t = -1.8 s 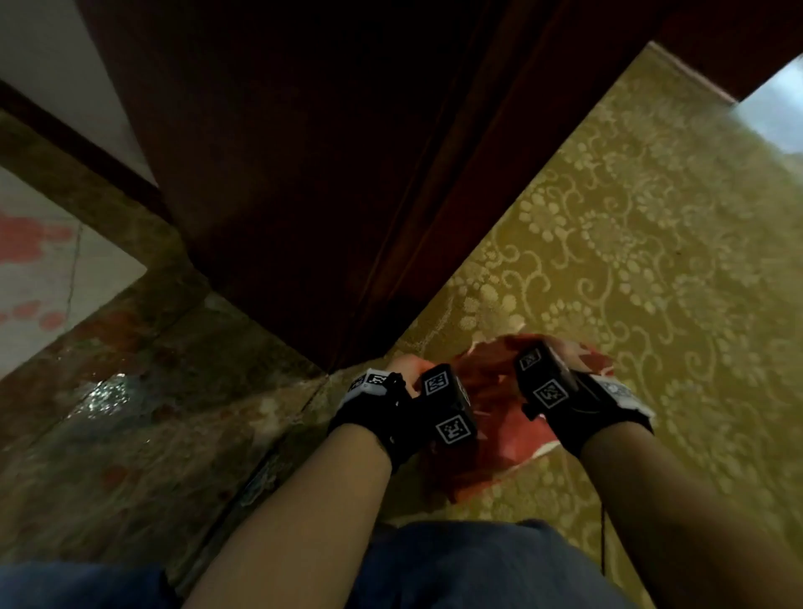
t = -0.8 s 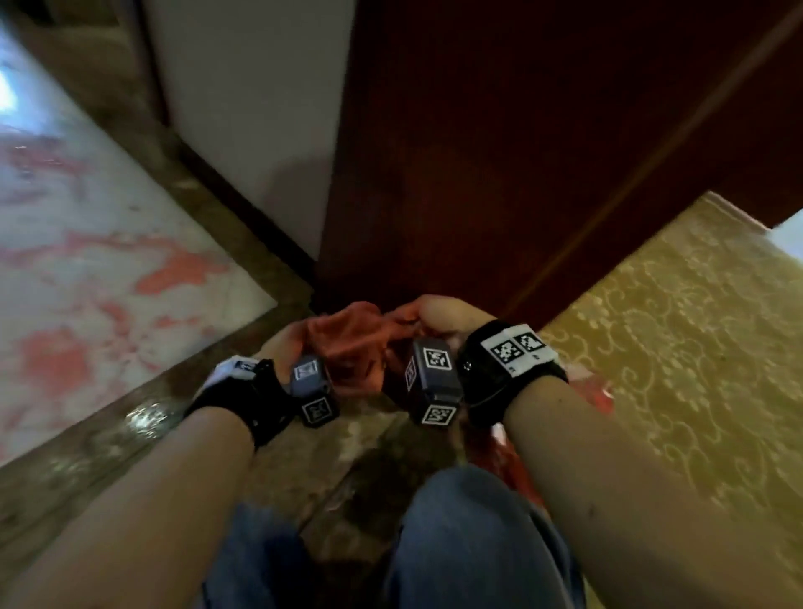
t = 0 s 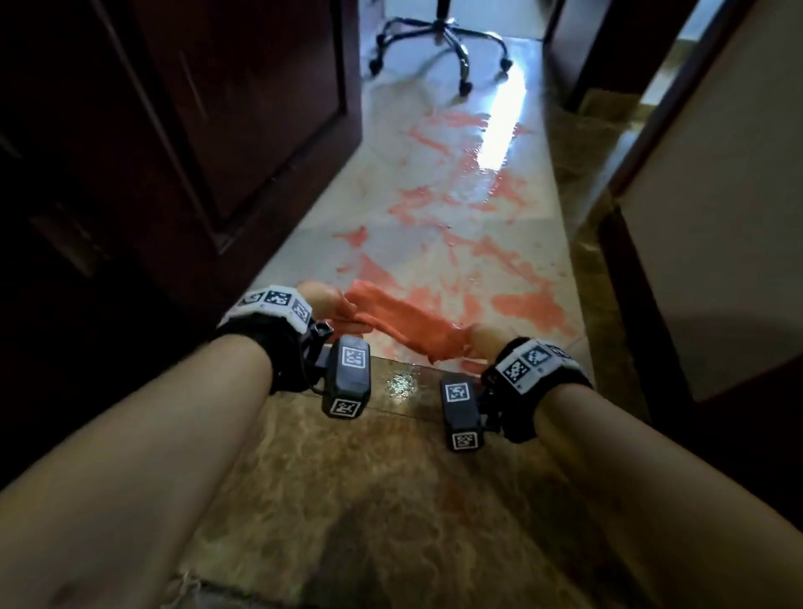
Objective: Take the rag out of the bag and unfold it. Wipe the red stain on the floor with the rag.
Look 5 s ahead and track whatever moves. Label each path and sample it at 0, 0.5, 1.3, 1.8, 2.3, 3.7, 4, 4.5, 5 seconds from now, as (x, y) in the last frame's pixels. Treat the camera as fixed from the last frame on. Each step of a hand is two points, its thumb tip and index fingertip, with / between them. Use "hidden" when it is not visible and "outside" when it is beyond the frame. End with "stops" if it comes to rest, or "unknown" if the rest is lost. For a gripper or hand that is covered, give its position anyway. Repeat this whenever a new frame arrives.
orange-red cloth rag: (404, 321) (357, 292) (372, 334) (379, 381) (381, 359) (572, 547) (527, 493) (327, 422) (198, 442)
right hand: (457, 341)/(465, 334) (391, 273)/(397, 280) (412, 298)/(417, 316) (389, 366)/(396, 344) (375, 365)/(384, 338) (554, 549)/(601, 527) (502, 491)/(548, 464) (308, 446)/(324, 396) (183, 467)/(193, 417)

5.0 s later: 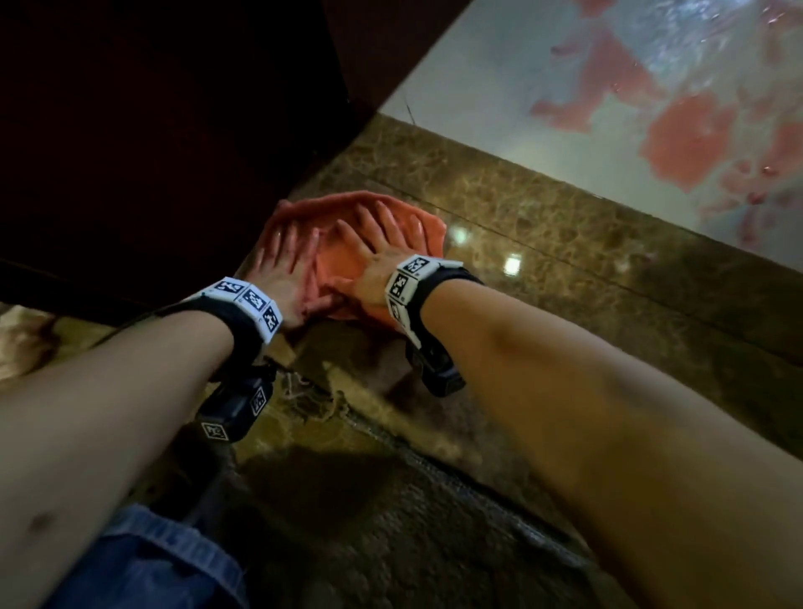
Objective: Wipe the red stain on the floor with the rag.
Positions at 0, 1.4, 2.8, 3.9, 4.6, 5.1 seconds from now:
orange-red cloth rag: (345, 255) (717, 451) (767, 58) outside outside outside
left hand: (338, 297)/(310, 229) (654, 486)/(718, 398) (747, 107)/(762, 27) (793, 118)/outside outside outside
right hand: (329, 279)/(340, 223) (655, 448)/(753, 419) (733, 75)/(786, 33) (797, 88)/outside outside outside

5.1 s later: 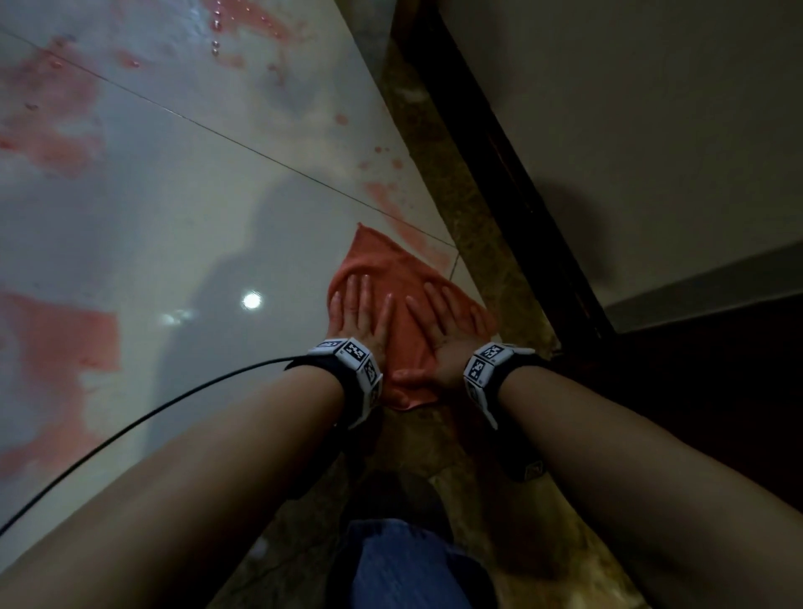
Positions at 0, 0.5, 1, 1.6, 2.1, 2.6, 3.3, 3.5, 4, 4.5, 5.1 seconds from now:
orange-red cloth rag: (401, 320) (414, 284) (371, 158) (382, 189) (407, 242) (333, 224) (154, 324) (115, 358) (29, 434) outside outside
left hand: (414, 396)/(385, 288) (424, 353)/(394, 255) (391, 204)/(348, 129) (408, 240)/(362, 168) (419, 298)/(387, 220) (338, 278)/(302, 202) (184, 375)/(120, 317) (126, 418)/(58, 346) (40, 493)/outside outside outside
right hand: (395, 375)/(409, 296) (404, 331)/(418, 254) (367, 190)/(374, 126) (376, 229)/(392, 162) (401, 281)/(415, 208) (323, 262)/(332, 184) (171, 376)/(133, 279) (136, 404)/(91, 315) (90, 433)/outside outside outside

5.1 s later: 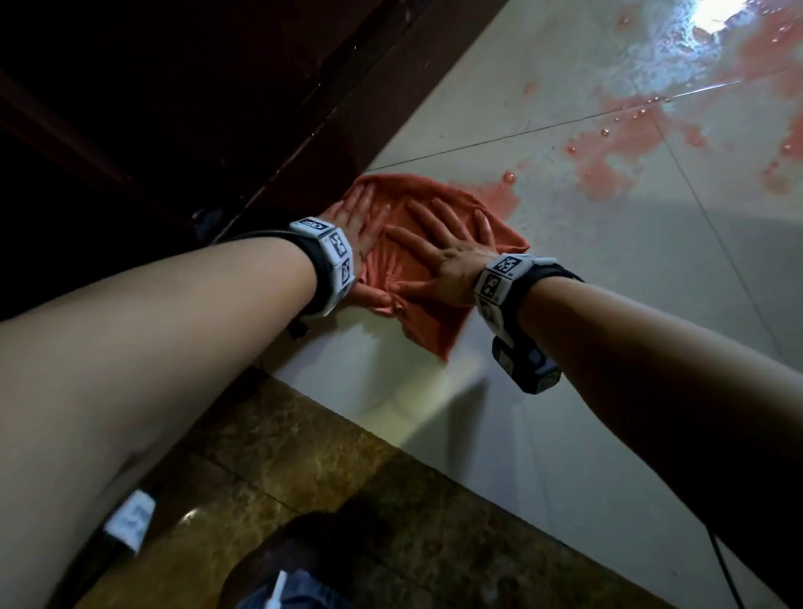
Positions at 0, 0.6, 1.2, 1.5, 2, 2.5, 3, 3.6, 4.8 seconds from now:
orange-red cloth rag: (414, 254) (455, 221) (487, 167) (488, 165) (505, 152) (510, 151) (554, 140) (565, 132) (596, 66)
left hand: (402, 299)/(380, 196) (444, 258)/(428, 161) (466, 201)/(471, 109) (476, 195)/(475, 103) (490, 181)/(474, 91) (481, 164)/(476, 99) (568, 159)/(571, 92) (563, 144)/(566, 83) (592, 85)/(595, 15)
right hand: (391, 285)/(388, 224) (438, 249)/(440, 194) (461, 191)/(471, 142) (470, 190)/(476, 142) (485, 169)/(480, 117) (498, 170)/(494, 116) (546, 162)/(547, 114) (552, 153)/(558, 99) (586, 80)/(594, 27)

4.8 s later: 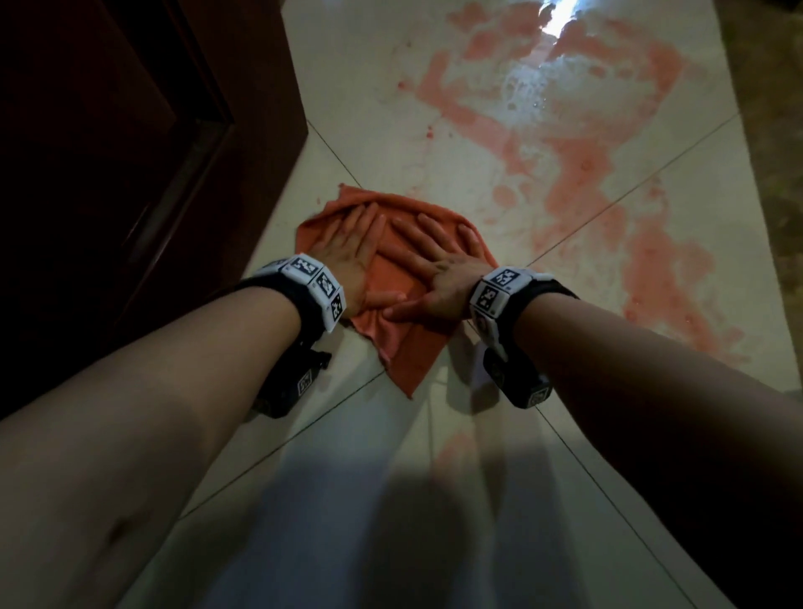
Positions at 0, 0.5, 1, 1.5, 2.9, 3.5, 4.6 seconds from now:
orange-red cloth rag: (395, 276) (401, 263) (389, 259) (396, 258) (443, 394) (581, 380) (694, 389)
left hand: (399, 294)/(378, 213) (393, 284)/(379, 199) (378, 289)/(351, 224) (386, 284)/(366, 229) (457, 453)/(426, 376) (582, 427)/(570, 326) (678, 427)/(674, 334)
right hand: (384, 310)/(377, 237) (383, 292)/(383, 222) (392, 288)/(378, 226) (391, 283)/(387, 233) (450, 481)/(438, 386) (579, 418)/(583, 335) (680, 413)/(696, 340)

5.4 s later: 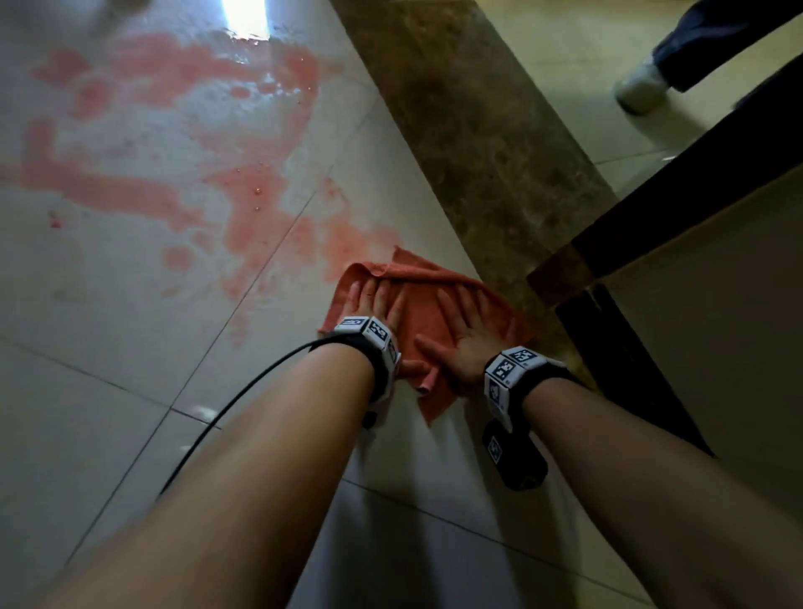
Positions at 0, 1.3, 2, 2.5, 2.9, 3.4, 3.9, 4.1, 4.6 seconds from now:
orange-red cloth rag: (424, 324) (264, 258) (300, 256) (386, 250) (380, 244) (350, 234) (257, 179) (225, 193) (123, 240)
left hand: (426, 364)/(400, 284) (275, 296)/(213, 236) (305, 290)/(286, 231) (381, 295)/(371, 221) (371, 291)/(360, 226) (339, 280)/(321, 203) (263, 223)/(213, 161) (237, 238)/(170, 174) (106, 260)/(45, 231)
right hand: (419, 339)/(441, 289) (257, 251)/(289, 195) (293, 268)/(325, 214) (383, 266)/(423, 221) (373, 261)/(427, 216) (332, 233)/(388, 198) (240, 175)/(271, 126) (207, 194)/(234, 138) (125, 244)/(126, 178)

